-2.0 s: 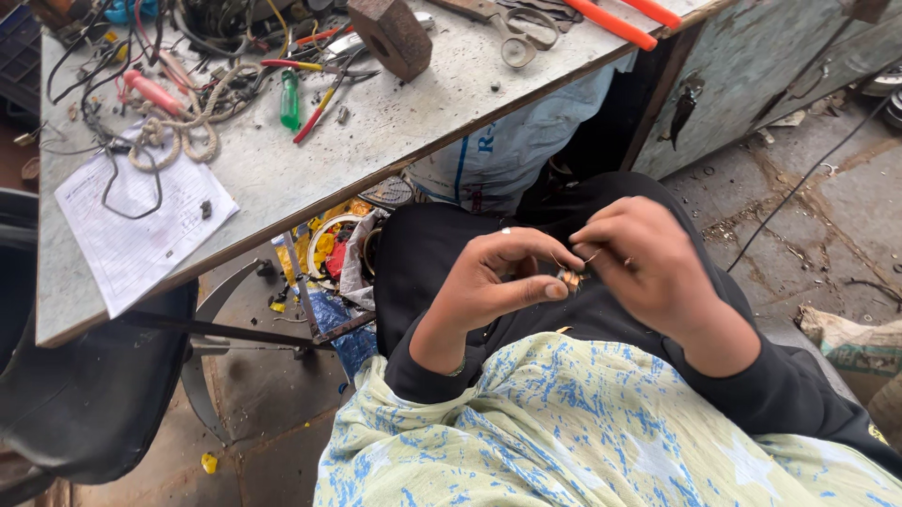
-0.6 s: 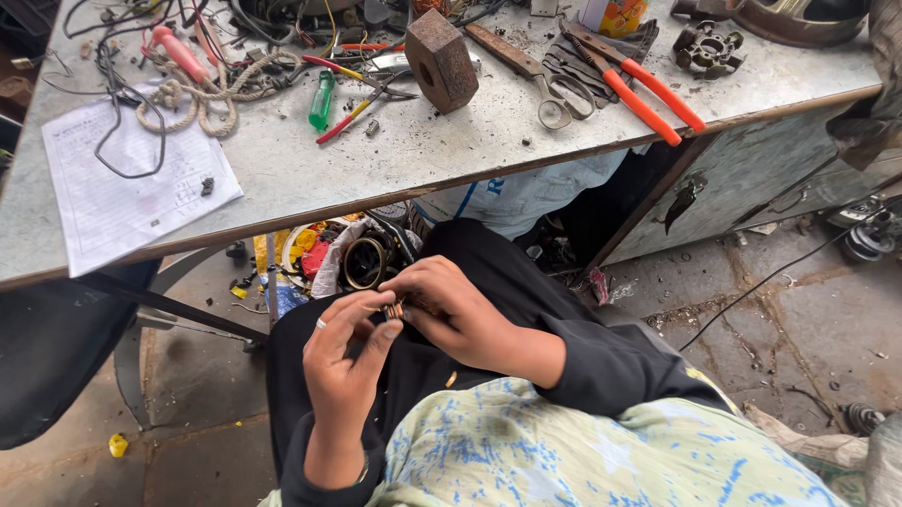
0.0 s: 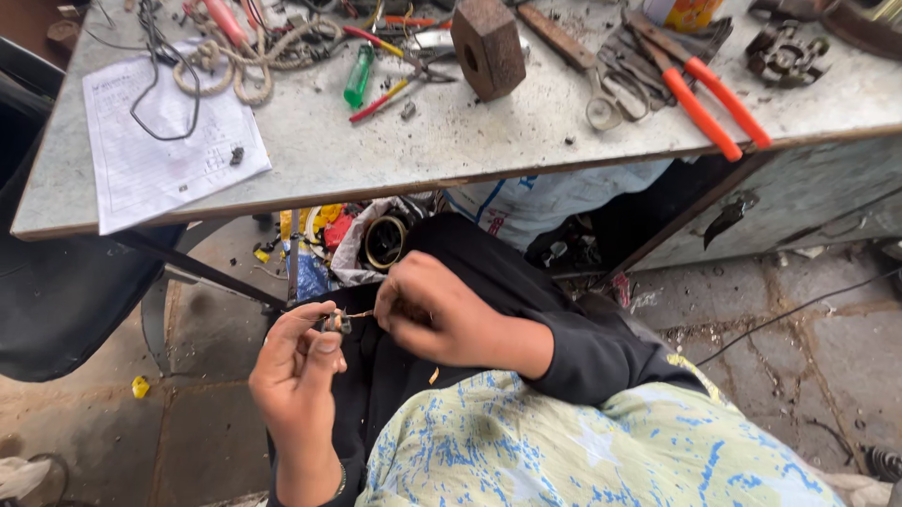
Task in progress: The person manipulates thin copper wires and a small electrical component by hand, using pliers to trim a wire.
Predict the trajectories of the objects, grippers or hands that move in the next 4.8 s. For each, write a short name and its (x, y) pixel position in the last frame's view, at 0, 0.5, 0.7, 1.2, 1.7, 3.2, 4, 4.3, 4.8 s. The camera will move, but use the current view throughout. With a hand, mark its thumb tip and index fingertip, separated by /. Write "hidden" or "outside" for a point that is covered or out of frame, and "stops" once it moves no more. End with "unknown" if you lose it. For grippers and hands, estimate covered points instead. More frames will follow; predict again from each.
small black electrical coil component: (337, 323) (393, 308) (385, 301) (511, 337) (564, 332) (749, 383) (736, 389) (734, 368) (739, 357)
tangle of thin copper wire: (366, 314) (423, 315) (438, 321) (542, 318) (604, 339) (753, 420) (870, 489) (884, 483) (778, 468)
left hand: (335, 329)/(327, 307) (396, 320)/(388, 298) (379, 311)/(380, 292) (503, 342)/(513, 318) (548, 329)/(568, 317) (743, 394)/(768, 371) (726, 380)/(745, 375) (734, 379)/(748, 357) (734, 369)/(746, 343)
right hand: (398, 325)/(392, 318) (413, 311)/(400, 290) (445, 299)/(423, 289) (556, 323)/(532, 291) (604, 350)/(612, 318) (747, 397)/(746, 393) outside/(868, 462) outside (823, 442)/(792, 415)

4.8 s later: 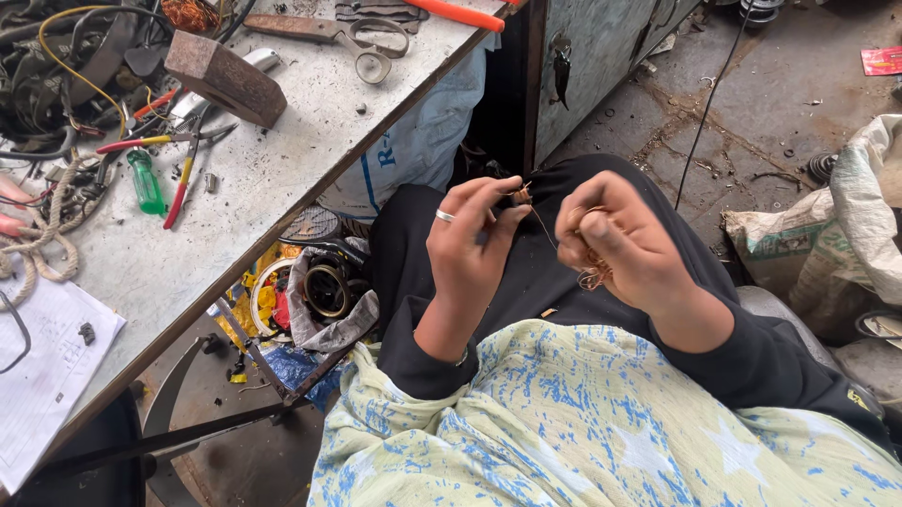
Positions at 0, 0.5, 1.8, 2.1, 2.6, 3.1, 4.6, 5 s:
small black electrical coil component: (519, 196) (521, 196) (467, 210) (532, 219) (533, 221) (532, 218) (525, 236) (510, 209)
tangle of thin copper wire: (595, 259) (667, 181) (581, 220) (593, 249) (646, 213) (607, 206) (577, 244) (583, 252)
left hand: (524, 207)/(512, 181) (523, 209)/(516, 184) (447, 211)/(469, 192) (530, 223)/(533, 205) (534, 230)/(532, 205) (527, 232)/(529, 204) (517, 245)/(525, 221) (509, 220)/(503, 199)
right hand: (603, 216)/(584, 210) (644, 149)/(657, 130) (553, 223)/(555, 226) (605, 222)/(593, 216) (642, 193)/(638, 169) (569, 202)/(564, 165) (552, 246)/(544, 212) (550, 252)/(550, 241)

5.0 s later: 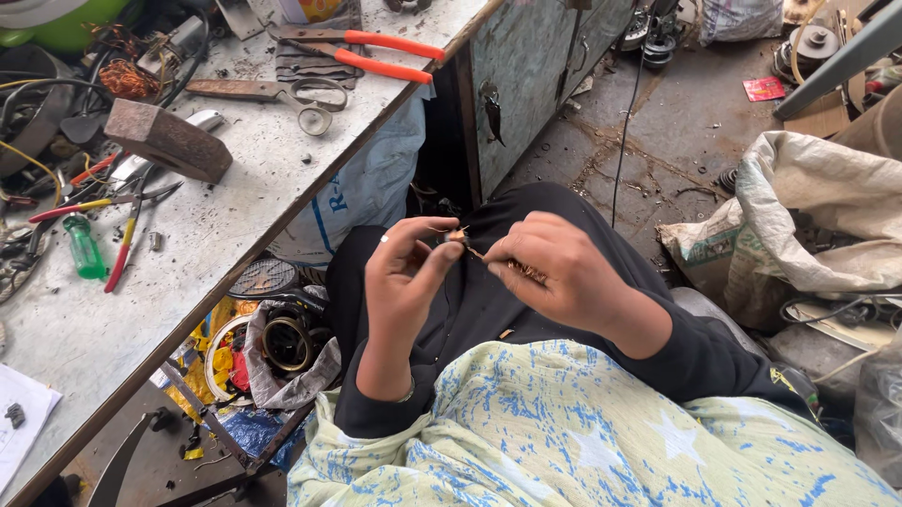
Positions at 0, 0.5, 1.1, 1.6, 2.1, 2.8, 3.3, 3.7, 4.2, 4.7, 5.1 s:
small black electrical coil component: (457, 237) (439, 227) (464, 235) (453, 229) (473, 251) (439, 235) (474, 260) (463, 255) (463, 233) (542, 252) (516, 246)
tangle of thin copper wire: (526, 269) (514, 284) (527, 290) (539, 280) (539, 263) (527, 275) (542, 268) (523, 254) (522, 298) (600, 258) (576, 255)
left hand: (457, 247)/(449, 228) (433, 234)/(435, 214) (461, 243)/(466, 222) (456, 235)/(449, 214) (470, 261)/(470, 242) (431, 241)/(434, 219) (466, 267)/(469, 243) (455, 262)/(463, 243) (457, 245)/(457, 222) (536, 268)/(539, 245) (509, 251)/(517, 229)
right hand: (496, 272)/(495, 262) (487, 297)/(483, 287) (512, 283)/(503, 280) (521, 275)/(508, 264) (501, 257)/(494, 240) (491, 284)/(482, 278) (498, 267)/(487, 244) (493, 249)/(482, 219) (484, 306)/(477, 289) (571, 249)/(566, 242) (551, 247)/(549, 217)

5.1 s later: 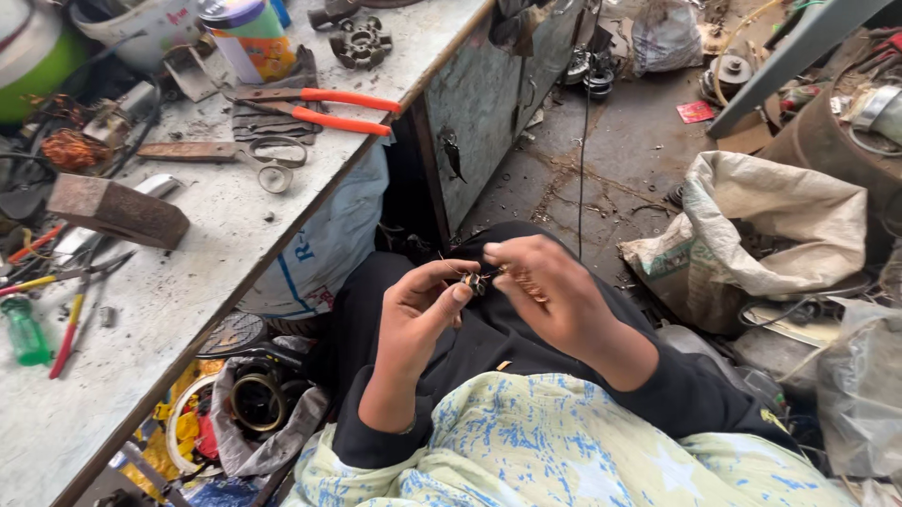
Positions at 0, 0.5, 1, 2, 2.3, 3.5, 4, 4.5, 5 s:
small black electrical coil component: (472, 283) (449, 275) (452, 266) (503, 285) (516, 293) hidden (475, 340) (454, 265) (429, 265)
tangle of thin copper wire: (528, 287) (511, 296) (519, 323) (550, 267) (550, 273) (530, 260) (516, 263) (500, 246) (491, 262)
left hand: (465, 289)/(471, 265) (448, 284)/(445, 260) (450, 272)/(450, 252) (497, 296)/(504, 271) (507, 305)/(518, 280) (480, 289)/(473, 256) (469, 317)/(468, 307) (450, 279)/(453, 262) (442, 270)/(442, 245)
right hand: (504, 281)/(499, 253) (485, 288)/(475, 262) (485, 318)/(474, 312) (572, 250)/(535, 233) (577, 233)/(543, 237) (528, 206)/(518, 209) (496, 222)/(506, 242) (473, 250)/(476, 245) (456, 278)/(454, 247)

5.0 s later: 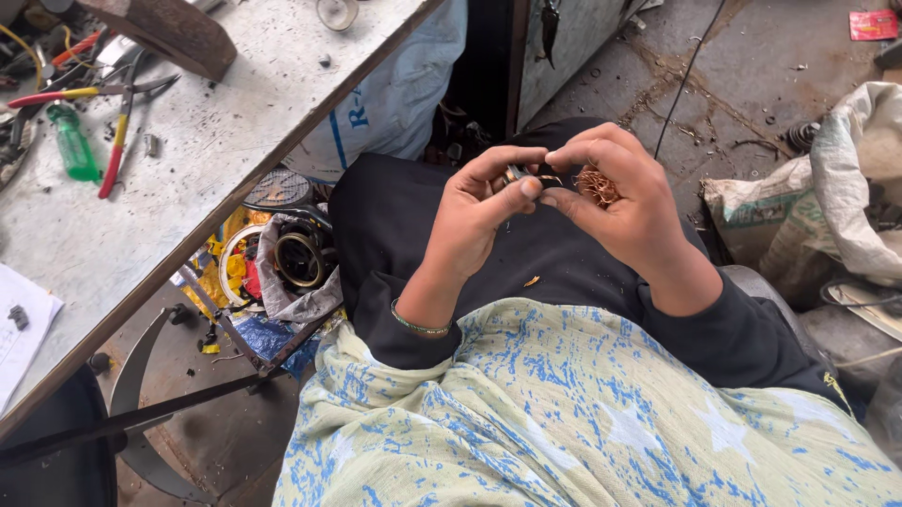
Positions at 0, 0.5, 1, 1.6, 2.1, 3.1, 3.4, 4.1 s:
small black electrical coil component: (517, 173) (533, 196) (533, 193) (560, 217) (572, 227) (554, 225) (550, 219) (549, 227)
tangle of thin copper wire: (598, 186) (609, 198) (611, 219) (624, 209) (623, 207) (640, 231) (641, 220) (608, 230)
left hand: (533, 182)/(540, 152) (529, 212)/(538, 178) (516, 200)/(535, 177) (535, 214)/(565, 218) (555, 233)/(577, 218) (546, 246)/(554, 216) (549, 244)/(547, 207) (542, 229)/(545, 202)
right hand: (547, 196)/(557, 158) (555, 191)/(561, 183) (554, 217)/(560, 204) (580, 203)/(581, 196) (584, 201)/(585, 200) (621, 229)/(615, 222) (617, 218)/(608, 209) (555, 236)/(567, 204)

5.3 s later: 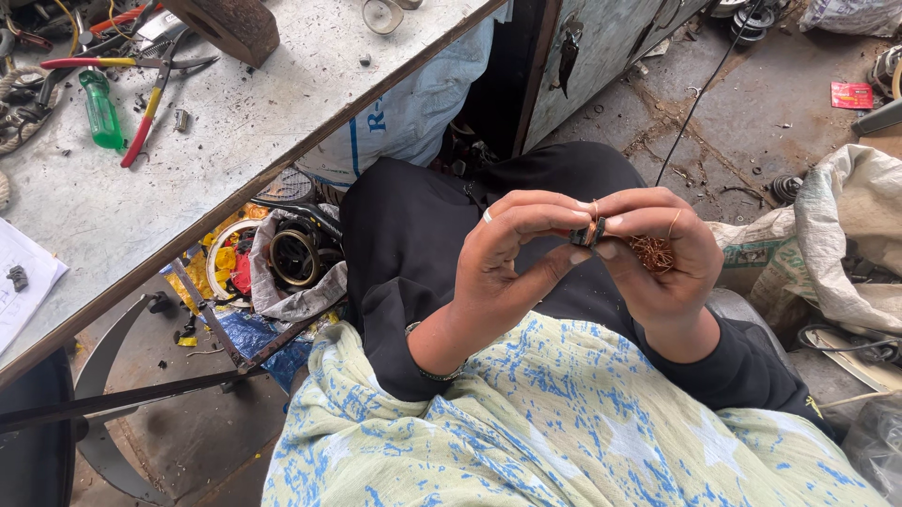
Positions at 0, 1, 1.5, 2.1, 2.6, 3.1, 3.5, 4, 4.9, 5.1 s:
small black electrical coil component: (588, 231) (584, 230) (580, 218) (479, 188) (315, 220) (221, 266) (210, 328) (16, 471) (45, 362) (70, 340)
tangle of thin copper wire: (651, 252) (641, 246) (629, 242) hidden hidden (270, 332) (227, 371) (111, 301) outside outside
small pliers with red and yellow handles: (149, 73) (149, 73) (149, 73) (149, 73) (149, 73) (149, 73) (149, 73) (149, 73) (90, 24) outside
left hand: (584, 255)/(578, 224) (583, 250)/(579, 223) (575, 240)/(569, 210) (456, 185)/(486, 185) (299, 240)/(323, 233) (199, 286)/(229, 269) (193, 353)/(196, 316) (30, 502)/(9, 465) (46, 394)/(37, 364) (64, 371)/(61, 337)
right hand: (600, 241)/(616, 226) (599, 243)/(602, 203) (614, 225)/(605, 196) (540, 237)/(515, 233) (377, 316)/(322, 288) (345, 356)/(317, 343) (291, 345)/(241, 285) (151, 275)/(155, 260) (146, 20)/(145, 29) outside

